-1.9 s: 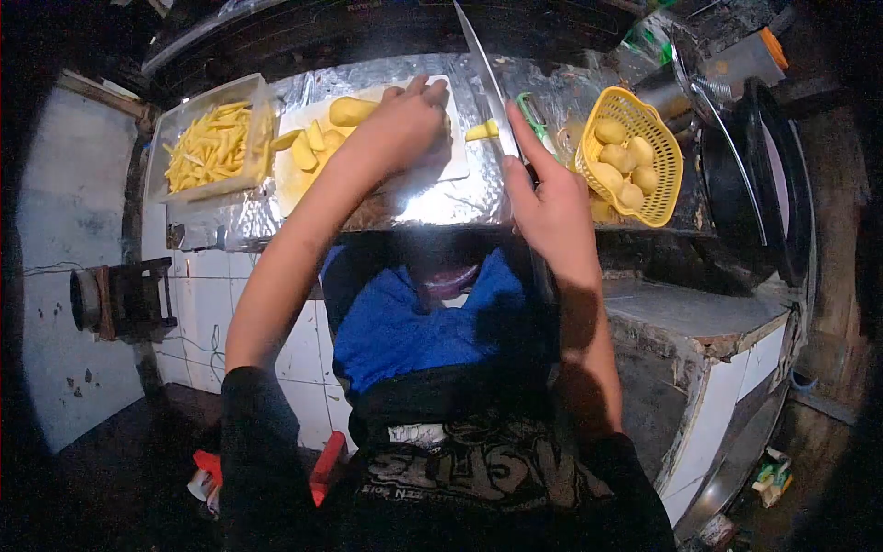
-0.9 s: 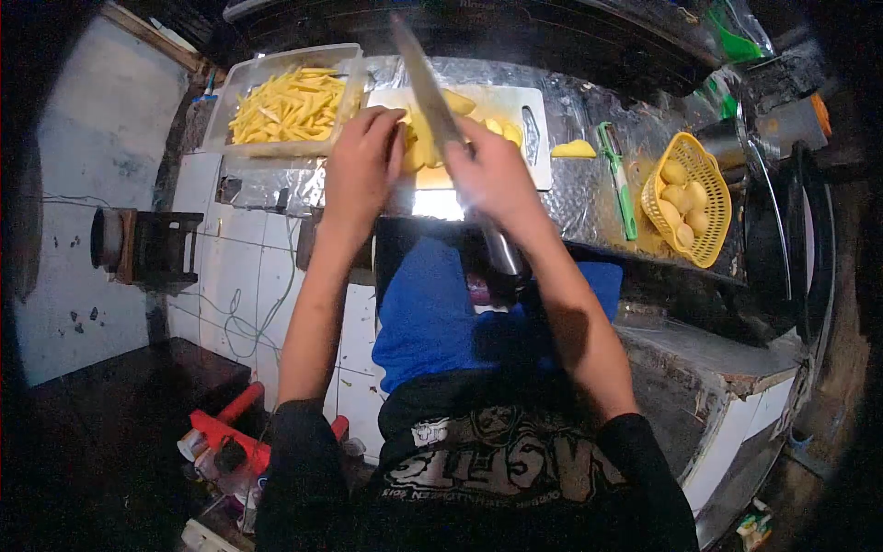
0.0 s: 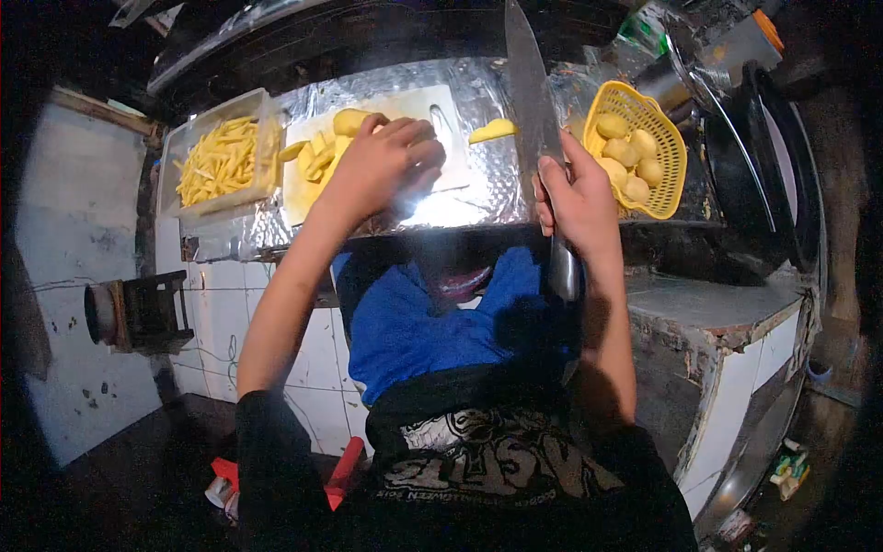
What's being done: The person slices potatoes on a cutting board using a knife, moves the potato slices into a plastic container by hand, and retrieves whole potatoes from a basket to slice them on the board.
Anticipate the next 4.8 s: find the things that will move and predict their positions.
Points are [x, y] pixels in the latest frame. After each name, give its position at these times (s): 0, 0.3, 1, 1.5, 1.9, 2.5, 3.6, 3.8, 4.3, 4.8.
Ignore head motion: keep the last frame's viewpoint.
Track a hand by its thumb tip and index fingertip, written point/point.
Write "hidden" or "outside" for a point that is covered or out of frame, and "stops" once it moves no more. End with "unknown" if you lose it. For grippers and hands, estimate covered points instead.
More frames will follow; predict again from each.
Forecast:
large steel kitchen knife: [541, 145] [527, 145] [505, 146] [503, 148] [567, 147] [576, 155] [512, 151] [500, 152] [446, 166] [429, 154]
peeled potato half: [350, 121] [350, 121] [363, 119] [356, 123] [356, 123] [356, 123] [387, 113] [405, 120] [414, 131] [410, 132]
single potato slice: [493, 131] [493, 131] [493, 131] [493, 131] [493, 131] [484, 128] [399, 121] hidden hidden hidden
bunch of potato slices: [411, 163] [394, 161] [359, 159] [359, 159] [359, 159] [359, 159] hidden hidden hidden hidden
left hand: [430, 174]/[435, 155] [425, 174]/[421, 151] [351, 130]/[354, 115] [316, 141]/[326, 128] [486, 142]/[479, 130] [468, 138]/[471, 123] [386, 133]/[380, 99] [410, 142]/[418, 96] [414, 150]/[402, 112] [410, 147]/[401, 114]
right hand: [540, 160]/[537, 130] [524, 164]/[524, 133] [504, 166]/[503, 134] [502, 167]/[500, 140] [567, 167]/[567, 131] [576, 177]/[580, 140] [514, 182]/[513, 145] [509, 188]/[511, 144] [452, 216]/[460, 146] [432, 215]/[436, 152]

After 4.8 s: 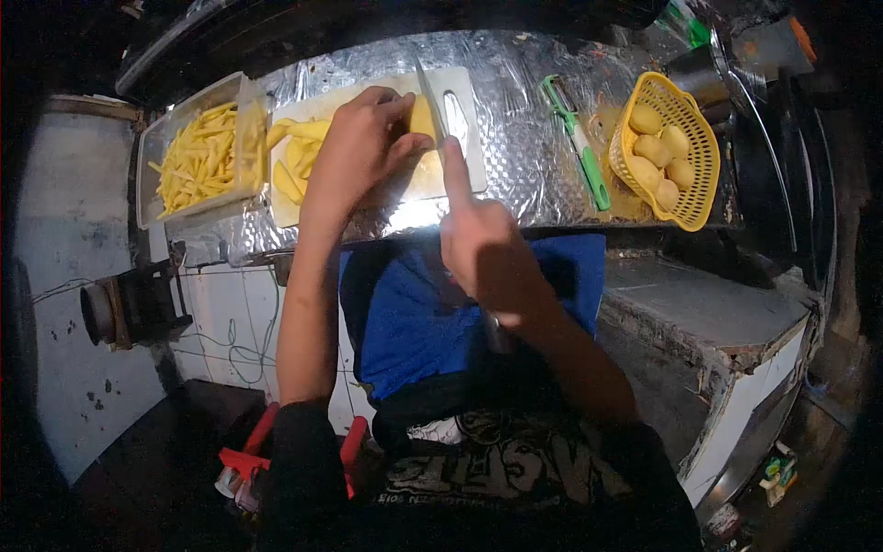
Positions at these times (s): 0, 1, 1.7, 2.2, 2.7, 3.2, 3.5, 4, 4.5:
large steel kitchen knife: [444, 149] [434, 139] [439, 167] [425, 140] [427, 163] [415, 141] [420, 135] [410, 151] [404, 122]
peeled potato half: [419, 120] [415, 122] [416, 121] [408, 121] [410, 125] [407, 126] [410, 126] [403, 130] [395, 122]
left hand: [420, 138]/[408, 98] [414, 134]/[404, 114] [407, 132]/[403, 108] [404, 133]/[403, 115] [404, 135]/[398, 118] [398, 136]/[400, 116] [400, 137]/[401, 116] [398, 133]/[393, 117] [395, 136]/[392, 121]
right hand: [447, 221]/[452, 146] [438, 194]/[447, 122] [445, 212]/[453, 126] [426, 169]/[431, 100] [437, 200]/[440, 121] [419, 180]/[422, 109] [425, 167]/[427, 95] [422, 189]/[421, 116] [405, 150]/[407, 88]

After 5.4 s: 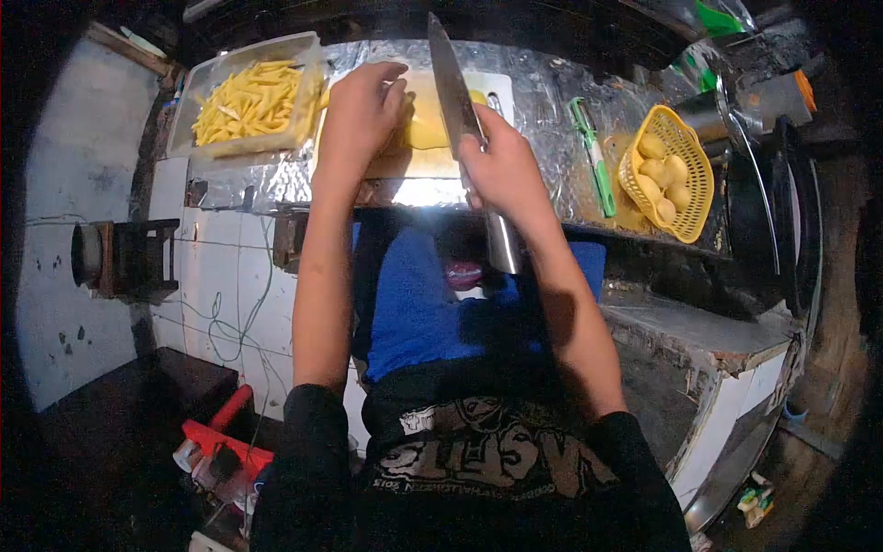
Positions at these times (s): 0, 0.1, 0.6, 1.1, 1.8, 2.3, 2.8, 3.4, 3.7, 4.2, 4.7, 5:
large steel kitchen knife: [465, 131] [469, 124] [583, 139] [571, 155] [569, 157] [585, 165] [765, 265] [763, 284] [730, 255] [525, 168] [503, 149] [496, 149]
whole peeled potato: [648, 189] [648, 189] [648, 189] [648, 189] [648, 189] [648, 189] [656, 194] [603, 151] [560, 123] [469, 124] stops
bunch of potato slices: [473, 101] [473, 103] [475, 113] [472, 110] [433, 106] [414, 103] [397, 100] stops
left hand: [402, 84]/[401, 70] [393, 83]/[392, 71] [477, 136]/[471, 90] [454, 116]/[448, 96] [463, 122]/[474, 107] [418, 94]/[423, 70] [674, 201]/[660, 175] [662, 214]/[651, 190] [562, 149]/[561, 125] [468, 145]/[471, 96] [462, 137]/[456, 102] [459, 137]/[459, 103]
right hand: [465, 141]/[462, 123] [462, 135]/[459, 129] [577, 141]/[573, 140] [566, 161]/[561, 155] [563, 166]/[558, 155] [582, 186]/[584, 150] [766, 277]/[780, 247] [761, 301]/[772, 266] [734, 277]/[742, 239] [536, 201]/[542, 150] [515, 199]/[521, 143] [505, 199]/[510, 140]

